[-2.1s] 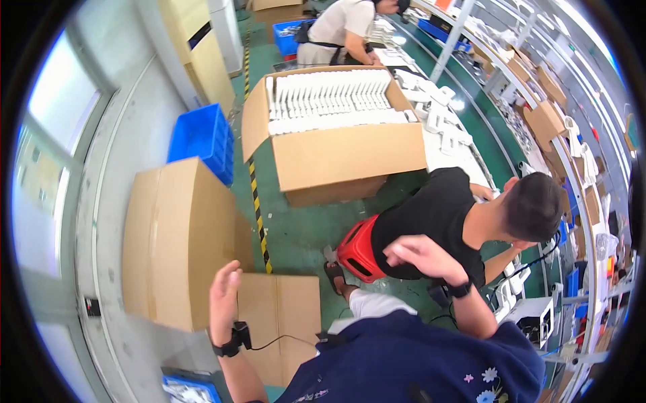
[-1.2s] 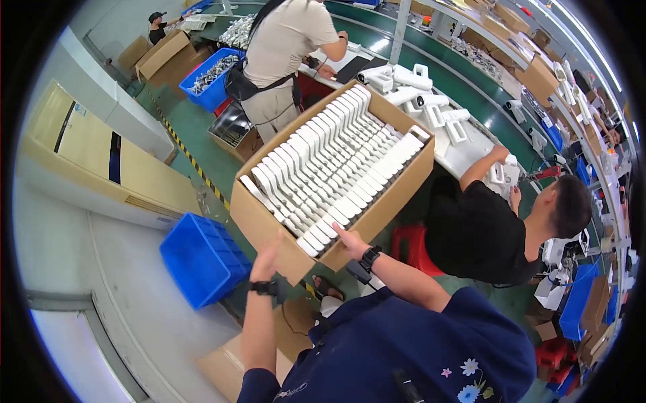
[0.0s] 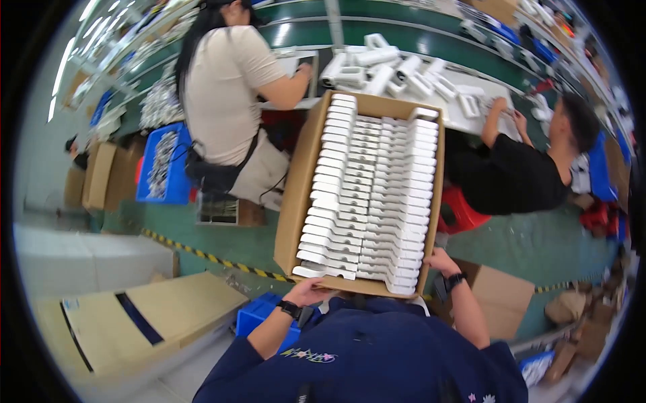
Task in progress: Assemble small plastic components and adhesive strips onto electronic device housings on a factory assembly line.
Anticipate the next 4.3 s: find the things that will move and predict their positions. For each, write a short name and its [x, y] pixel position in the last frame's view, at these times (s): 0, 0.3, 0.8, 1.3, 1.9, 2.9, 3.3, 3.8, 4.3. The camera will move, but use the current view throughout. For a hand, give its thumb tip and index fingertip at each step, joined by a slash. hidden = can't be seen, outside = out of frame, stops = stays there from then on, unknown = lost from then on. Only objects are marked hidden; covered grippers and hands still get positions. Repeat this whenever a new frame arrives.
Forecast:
open cardboard box of white shells: [368, 196] [370, 197] [364, 198] [354, 211] [354, 211] [376, 196] [381, 196] [385, 200] [383, 194]
left hand: [323, 279]/[330, 281] [315, 280]/[322, 278] [263, 283]/[267, 282] [242, 287]/[247, 287] [221, 261]/[226, 260] [235, 286]/[233, 287] [236, 266]/[241, 267] [259, 262]/[262, 263] [305, 245]/[303, 237]
right hand: [422, 260]/[419, 254] [423, 255]/[425, 254] [419, 255]/[422, 250] [393, 269]/[398, 264] [303, 291]/[309, 286] [324, 264]/[329, 269] [322, 265]/[326, 270] [324, 268]/[328, 273] [313, 270]/[313, 275]

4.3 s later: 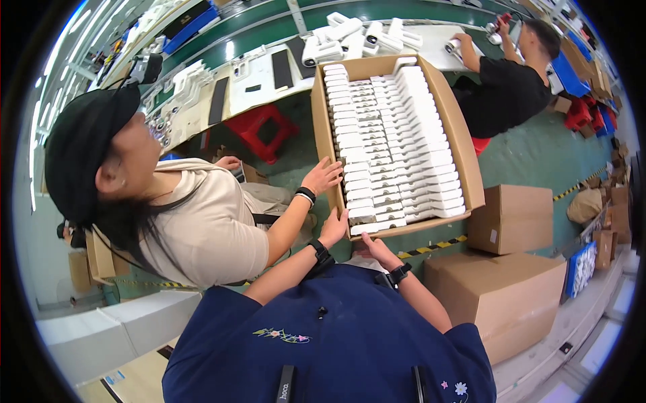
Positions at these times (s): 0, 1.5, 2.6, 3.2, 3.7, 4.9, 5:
open cardboard box of white shells: [392, 146] [327, 71] stops
white plastic housing cover: hidden [188, 76] [188, 76] [183, 71] [243, 66] stops
left hand: [346, 210]/[339, 207] [351, 218]/[352, 210] [233, 131]/[238, 135] [225, 131]/[230, 135] [224, 115]/[222, 118] [219, 110]/[220, 114] [219, 110]/[219, 114]
right hand: [361, 234]/[360, 242] [314, 190]/[321, 175] [228, 77]/[231, 71] [200, 67]/[193, 58] [258, 61]/[249, 54] [258, 55]/[248, 52] [258, 55]/[249, 51]

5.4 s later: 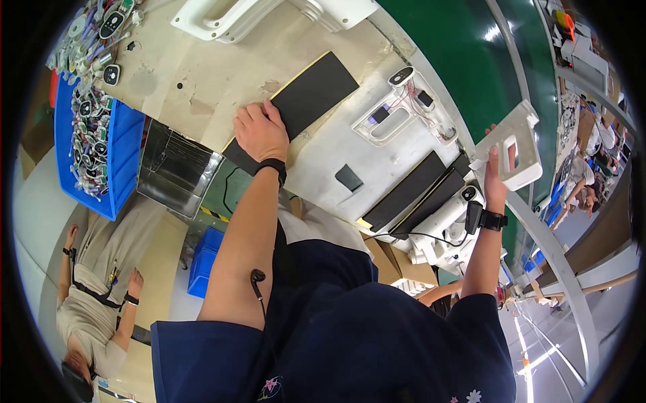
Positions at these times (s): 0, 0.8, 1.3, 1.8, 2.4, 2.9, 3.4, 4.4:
white plastic housing cover: [510, 146] [474, 120] [443, 128] [435, 135] [414, 114] [404, 107] [411, 111] [402, 108]
left hand: [269, 102]/[263, 112] [284, 96]/[280, 98] [278, 101]/[270, 105] [277, 104]/[270, 110] [265, 103]/[259, 112] [264, 103]/[258, 112] [266, 108]/[262, 106] [286, 93]/[274, 85]
right hand: [492, 146]/[505, 129] [475, 124]/[487, 101] [457, 140]/[473, 116] [454, 150]/[469, 128] [436, 131]/[449, 102] [427, 127]/[440, 97] [448, 90]/[444, 90] [420, 134]/[436, 104]

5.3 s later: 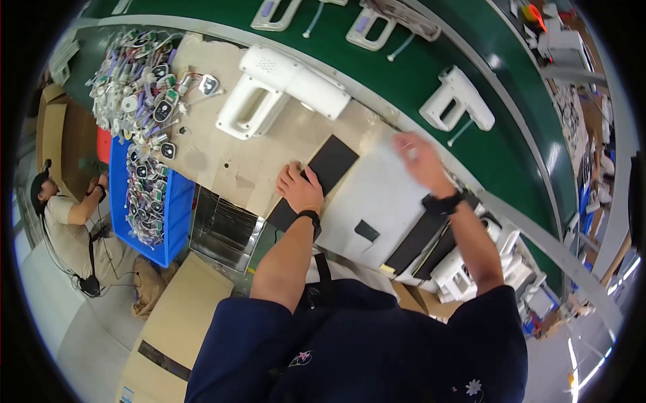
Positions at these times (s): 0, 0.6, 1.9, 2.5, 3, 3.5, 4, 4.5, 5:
black foam pad sheet with yellow backing: hidden [454, 220] [402, 227] [382, 204] [349, 209] stops
small black foam pad: hidden hidden hidden [445, 105] [430, 31] [435, 45] [450, 49] stops
left hand: [309, 172]/[298, 167] [308, 167]/[285, 156] [411, 221]/[413, 204] [384, 201]/[389, 186] [341, 196]/[344, 188] [346, 201]/[349, 191] [348, 205]/[351, 196] [347, 204]/[353, 197] [343, 203]/[348, 195]
right hand: [400, 149]/[398, 138] [431, 229]/[453, 232] [425, 216]/[428, 194] [422, 120]/[414, 115] [426, 36]/[425, 30] [428, 42]/[428, 36] [413, 52]/[417, 48] [420, 57]/[424, 52] [316, 94]/[322, 52]

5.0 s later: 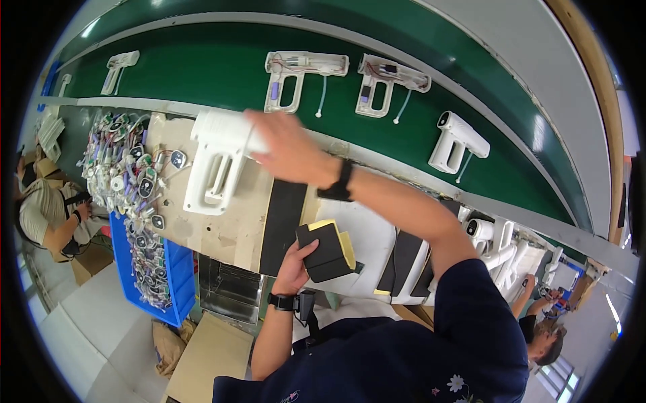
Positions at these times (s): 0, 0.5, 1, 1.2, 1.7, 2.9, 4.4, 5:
black foam pad sheet with yellow backing: [326, 251] [336, 253] [337, 251] [337, 251] [332, 253] [346, 221] [336, 222] [331, 238]
white plastic housing cover: [224, 146] [399, 79] [401, 81] [399, 84] [395, 88] [419, 118] stops
small black foam pad: hidden hidden hidden hidden hidden hidden [330, 196] [361, 109]
left hand: [318, 242]/[323, 233] [328, 244]/[333, 237] [331, 243]/[335, 237] [332, 243]/[336, 237] [332, 241]/[335, 232] [350, 206]/[342, 189] [335, 199]/[330, 196] [327, 217]/[327, 213]
right hand: [266, 148]/[261, 109] [418, 82]/[407, 58] [421, 86]/[412, 62] [420, 89]/[412, 66] [424, 69]/[421, 69] [342, 191]/[329, 183] [347, 200]/[338, 189] [373, 113]/[362, 106]

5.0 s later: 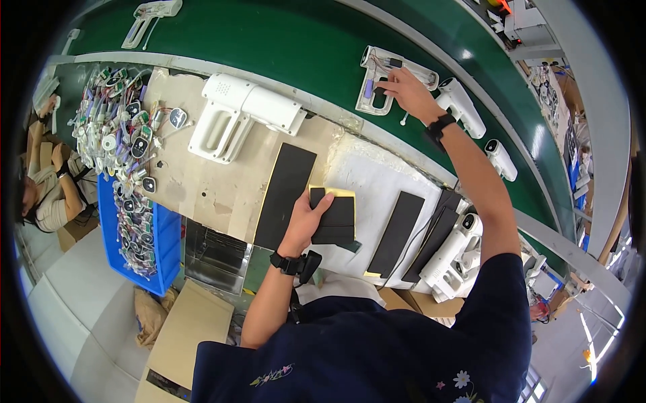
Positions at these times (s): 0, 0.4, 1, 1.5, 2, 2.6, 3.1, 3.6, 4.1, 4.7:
black foam pad sheet with yellow backing: [333, 216] [329, 219] [325, 213] [313, 221] [330, 223] [330, 224] [334, 224] [339, 225] [340, 223] [347, 230]
white plastic housing cover: [240, 109] [240, 109] [240, 109] [228, 107] [430, 91] [417, 91] [421, 96] [422, 99] [420, 102] [445, 125]
white housing half with wiring: [389, 69] [389, 69] [389, 69] [389, 69] [389, 69] [389, 69] [389, 69] [481, 125] [494, 145] [493, 181]
small black foam pad: [381, 89] [384, 81] [399, 74] hidden hidden hidden hidden hidden hidden hidden
left hand: [332, 194]/[331, 189] [328, 198]/[328, 193] [330, 203]/[333, 193] [315, 211]/[318, 200] [323, 220]/[327, 210] [323, 219]/[323, 207] [323, 217]/[325, 206] [331, 221]/[333, 211] [327, 214]/[311, 195] [428, 192]/[413, 178]
right hand: [388, 94]/[379, 85] [394, 90]/[369, 85] [336, 197]/[328, 185] [255, 111]/[256, 72] [445, 98]/[440, 70] [435, 98]/[427, 73] [433, 81]/[429, 76] [443, 79]/[440, 85] [434, 129]/[434, 117] [436, 160]/[413, 145]

